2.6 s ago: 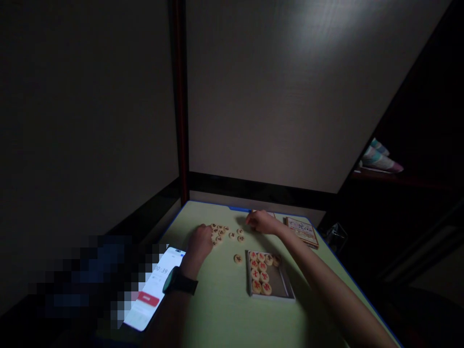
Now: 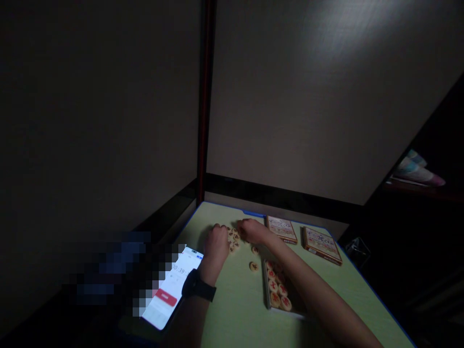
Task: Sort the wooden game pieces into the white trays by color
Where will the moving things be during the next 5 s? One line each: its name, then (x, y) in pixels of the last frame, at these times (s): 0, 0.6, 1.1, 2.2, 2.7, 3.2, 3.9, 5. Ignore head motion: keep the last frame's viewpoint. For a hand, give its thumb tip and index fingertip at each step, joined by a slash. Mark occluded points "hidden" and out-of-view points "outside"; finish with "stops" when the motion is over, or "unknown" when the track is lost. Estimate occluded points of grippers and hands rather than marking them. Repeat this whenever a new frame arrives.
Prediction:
round wooden game piece: hidden hidden hidden hidden hidden (260, 239) (260, 239) (253, 230)
round wooden game piece: hidden hidden hidden (266, 247) (271, 251) (282, 273) (287, 279) hidden
left hand: (221, 237)/(225, 236) (222, 234)/(227, 236) (246, 230)/(249, 232) (272, 251)/(267, 242) (275, 260)/(272, 248) (283, 278)/(279, 267) (254, 232)/(253, 234) (232, 233)/(231, 236)
right hand: (244, 234)/(240, 234) (235, 238)/(233, 238) (245, 235)/(242, 229) (296, 293)/(289, 290) (294, 285)/(289, 280) (285, 278)/(278, 269) (294, 287)/(283, 277) (255, 237)/(252, 238)

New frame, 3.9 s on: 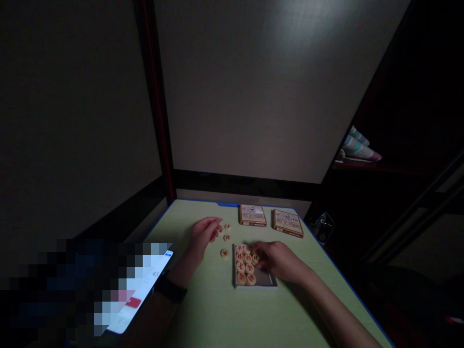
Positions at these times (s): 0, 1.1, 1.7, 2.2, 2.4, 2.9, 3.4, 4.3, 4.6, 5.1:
round wooden game piece: (227, 226) (224, 219) (220, 227) (249, 230) (250, 229) (230, 224) (223, 229) hidden hidden hidden
left hand: (221, 221)/(222, 223) (203, 225)/(204, 229) (202, 225)/(203, 229) (202, 225)/(203, 229) (204, 225)/(204, 230) (199, 227)/(200, 228) (190, 231)/(198, 228) unknown
right hand: (262, 264)/(253, 257) (228, 226)/(226, 227) (224, 232)/(220, 234) (253, 232)/(247, 233) (253, 231)/(247, 231) (234, 226)/(231, 228) (226, 232)/(221, 231) (202, 228)/(196, 230) (199, 225)/(195, 227) (196, 232)/(194, 233)

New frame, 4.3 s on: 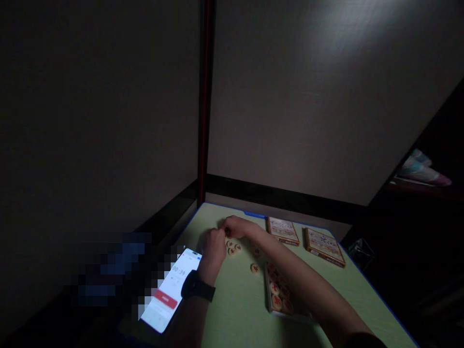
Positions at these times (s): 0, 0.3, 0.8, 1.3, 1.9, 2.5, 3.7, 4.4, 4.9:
round wooden game piece: (254, 268) (254, 268) (254, 268) (254, 268) (254, 268) (254, 268) (250, 262) stops
round wooden game piece: hidden hidden hidden (252, 240) (252, 240) (252, 240) (254, 238) (291, 276) (292, 282)
round wooden game piece: hidden hidden (223, 229) (285, 263) (290, 279) (289, 273) hidden hidden hidden
right hand: (229, 236)/(222, 237) (227, 232)/(222, 233) (224, 239)/(221, 240) (288, 267)/(280, 266) (303, 291)/(292, 287) (302, 287)/(292, 285) (259, 243)/(254, 243) (300, 291)/(294, 291) (300, 303)/(289, 299)

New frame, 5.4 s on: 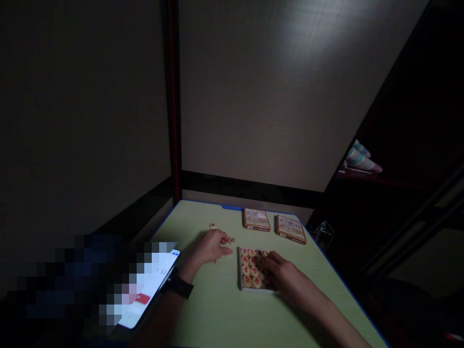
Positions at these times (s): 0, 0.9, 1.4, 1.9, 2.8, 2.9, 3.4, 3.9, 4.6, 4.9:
round wooden game piece: (212, 226) (212, 226) (212, 224) (230, 224) (265, 266) (266, 266) hidden hidden hidden hidden
round wooden game piece: hidden hidden hidden hidden hidden hidden (214, 239) (216, 235) (270, 277) (271, 281)
left hand: (227, 249)/(228, 244) (205, 236)/(209, 238) (201, 236)/(206, 236) (207, 234)/(210, 233) (217, 233)/(217, 238) (215, 231)/(216, 237) (204, 237)/(208, 236) (209, 236)/(213, 239) (218, 233)/(222, 232) (222, 232)/(227, 226)
right hand: (271, 277)/(263, 276) (229, 249)/(223, 251) (215, 227)/(213, 229) (233, 228)/(228, 223) (277, 277)/(271, 280) (276, 276)/(270, 280) (250, 249)/(244, 253) (223, 240)/(216, 238) (275, 282)/(268, 283) (277, 286)/(271, 289)

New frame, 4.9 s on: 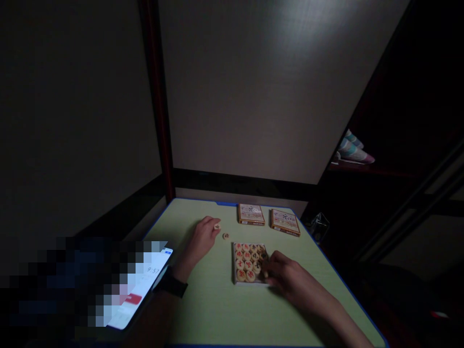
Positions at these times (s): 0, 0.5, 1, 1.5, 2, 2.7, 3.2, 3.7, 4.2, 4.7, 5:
round wooden game piece: (217, 227) (224, 230) (234, 236) (246, 262) (267, 276) (260, 277) (264, 276) (268, 276) stops
left hand: (216, 229)/(221, 223) (223, 233)/(227, 226) (234, 244)/(237, 233) (241, 265)/(246, 243) (216, 234)/(206, 235) (212, 245)/(207, 238) (209, 242)/(207, 240) (206, 241)/(209, 240) (205, 241)/(209, 242) (209, 239)/(211, 239) (213, 235)/(216, 236)
right hand: (271, 279)/(265, 281) (271, 284)/(265, 287) (269, 282)/(262, 284) (246, 272)/(240, 266) (274, 289)/(263, 276) (263, 291)/(257, 288) (268, 282)/(262, 285) (267, 275)/(262, 280) (266, 280)/(262, 284) (264, 270)/(259, 272) (233, 238)/(229, 236)

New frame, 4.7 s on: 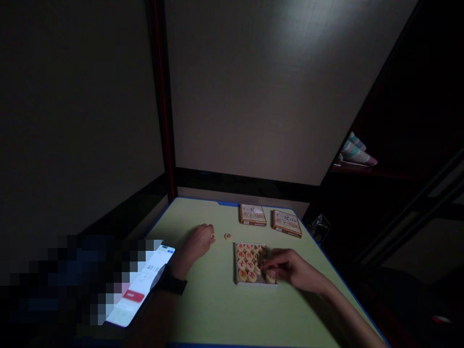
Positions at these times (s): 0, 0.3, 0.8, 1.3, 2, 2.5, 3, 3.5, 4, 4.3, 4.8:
printed cardboard box lid: (286, 222) (286, 222) (286, 222) (286, 222) (286, 222) (286, 222) (286, 222) (286, 222) (288, 223) (287, 227) (253, 262)
round wooden game piece: (213, 237) (215, 233) (220, 228) (232, 233) (262, 273) (262, 275) (261, 276) (261, 277) (261, 277) (261, 277) hidden
left hand: (211, 238)/(213, 239) (214, 235)/(217, 235) (221, 227)/(223, 229) (234, 234)/(235, 231) (233, 232)/(232, 230) (232, 234)/(234, 233) (232, 235)/(234, 235) (234, 240)/(235, 244) (232, 242)/(230, 245) (232, 242)/(231, 245) (233, 235)/(234, 243)
right hand: (265, 271)/(260, 272) (235, 238)/(230, 236) (230, 231)/(224, 229) (234, 236)/(226, 232) (261, 281)/(254, 276) (258, 285)/(254, 277) (258, 287)/(254, 275) (266, 267)/(275, 268) (272, 222)/(277, 217) (278, 226)/(280, 222) (239, 257)/(242, 252)

